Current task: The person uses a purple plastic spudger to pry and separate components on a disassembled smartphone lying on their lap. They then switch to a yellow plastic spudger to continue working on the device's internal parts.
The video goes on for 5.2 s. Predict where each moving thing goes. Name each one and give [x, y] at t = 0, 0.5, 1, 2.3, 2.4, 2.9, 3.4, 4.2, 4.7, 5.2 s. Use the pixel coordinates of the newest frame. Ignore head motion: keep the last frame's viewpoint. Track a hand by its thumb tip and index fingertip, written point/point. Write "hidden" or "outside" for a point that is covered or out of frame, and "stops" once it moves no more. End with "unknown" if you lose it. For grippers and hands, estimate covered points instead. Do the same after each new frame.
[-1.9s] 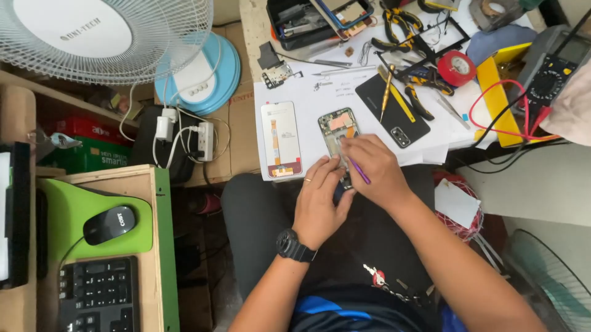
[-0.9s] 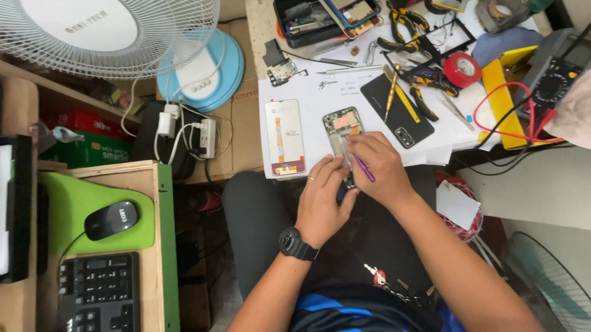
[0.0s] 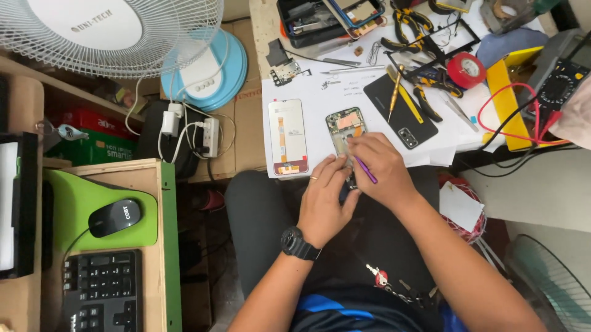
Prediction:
purple-handled pry tool: [364, 168] [366, 174] [368, 174] [366, 170] [367, 172] [366, 170] [363, 166] [408, 165] [402, 176] [389, 193]
left hand: [357, 190]/[350, 170] [357, 192]/[351, 171] [357, 190]/[350, 170] [357, 191]/[350, 171] [357, 190]/[350, 170] [356, 191]/[350, 172] [358, 191]/[350, 171] [358, 192]/[350, 169] [357, 198]/[352, 167] [355, 202]/[353, 202]
right hand: [351, 153]/[346, 154] [355, 158]/[349, 158] [356, 159]/[351, 159] [355, 155]/[351, 157] [355, 157]/[351, 159] [354, 155]/[350, 157] [352, 152]/[348, 153] [386, 166]/[382, 165] [382, 178]/[377, 177] [366, 199]/[363, 192]

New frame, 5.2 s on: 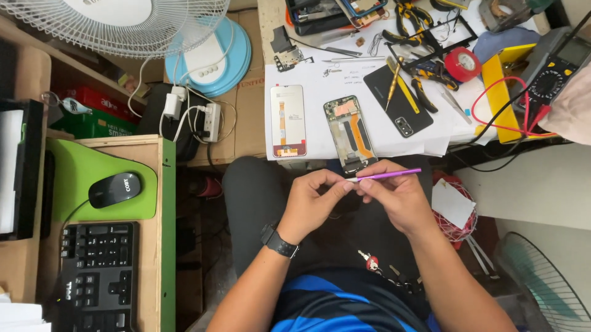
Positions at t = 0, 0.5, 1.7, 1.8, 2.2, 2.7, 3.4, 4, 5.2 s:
purple-handled pry tool: [382, 175] [378, 172] [367, 178] [367, 179] [370, 181] [368, 179] [367, 176] [368, 175] [366, 167]
left hand: [350, 183]/[348, 184] [322, 201]/[324, 182] [349, 174]/[347, 155] stops
right hand: [360, 180]/[358, 175] [360, 162]/[356, 157] [353, 159]/[349, 155] [353, 159]/[349, 156] [355, 160]/[351, 158] [353, 159]/[349, 155] [353, 158]/[349, 155] [352, 156]/[348, 152] [351, 150]/[348, 148]

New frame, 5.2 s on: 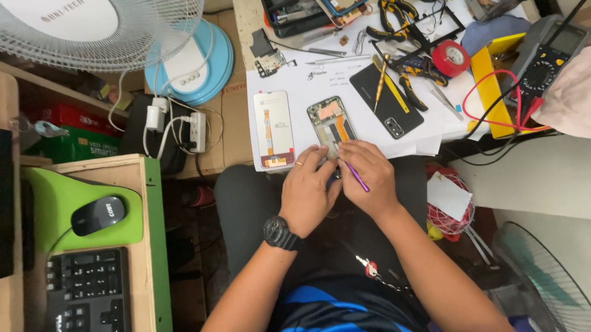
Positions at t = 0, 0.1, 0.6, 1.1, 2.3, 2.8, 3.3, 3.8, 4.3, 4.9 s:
purple-handled pry tool: [356, 174] [357, 177] [356, 174] [400, 161] [392, 145] [385, 138] [362, 144] [349, 140] stops
left hand: [339, 181]/[335, 163] [338, 181]/[335, 163] [339, 181]/[335, 163] [341, 166]/[332, 145] [321, 207]/[311, 212] [320, 206]/[319, 203] [340, 185]/[320, 126] [343, 183]/[325, 130] stops
right hand: [339, 157]/[336, 156] [340, 159]/[336, 158] [339, 156]/[336, 155] [384, 147]/[378, 150] [374, 145]/[372, 142] [369, 136]/[369, 136] [343, 147]/[341, 140] [338, 144]/[334, 140] [338, 147]/[332, 145] [340, 146]/[336, 146]

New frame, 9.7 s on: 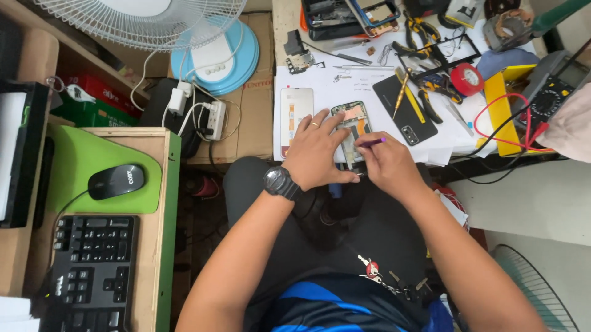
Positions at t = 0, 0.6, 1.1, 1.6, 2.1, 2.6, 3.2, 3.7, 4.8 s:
purple-handled pry tool: [368, 143] [369, 144] [370, 144] [369, 142] [373, 132] [369, 136] [366, 137] [365, 135] [361, 133]

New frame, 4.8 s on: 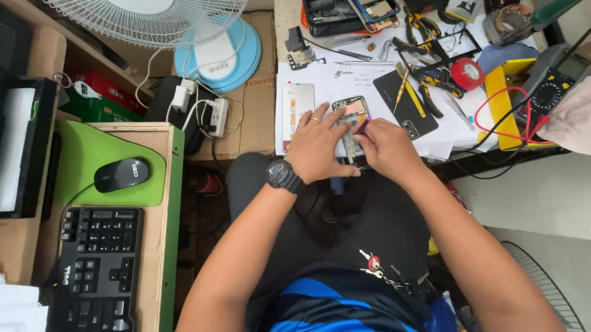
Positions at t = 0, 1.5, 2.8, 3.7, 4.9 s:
purple-handled pry tool: [361, 126] [367, 133] [381, 127] [422, 141] [377, 120]
left hand: [356, 172]/[349, 127] [356, 173]/[350, 128] [356, 173]/[349, 127] [384, 159]/[384, 161] [352, 202]/[350, 189]
right hand: [358, 135]/[358, 134] [362, 139]/[358, 140] [367, 138]/[364, 134] [396, 153]/[393, 150] [420, 103]/[413, 93]

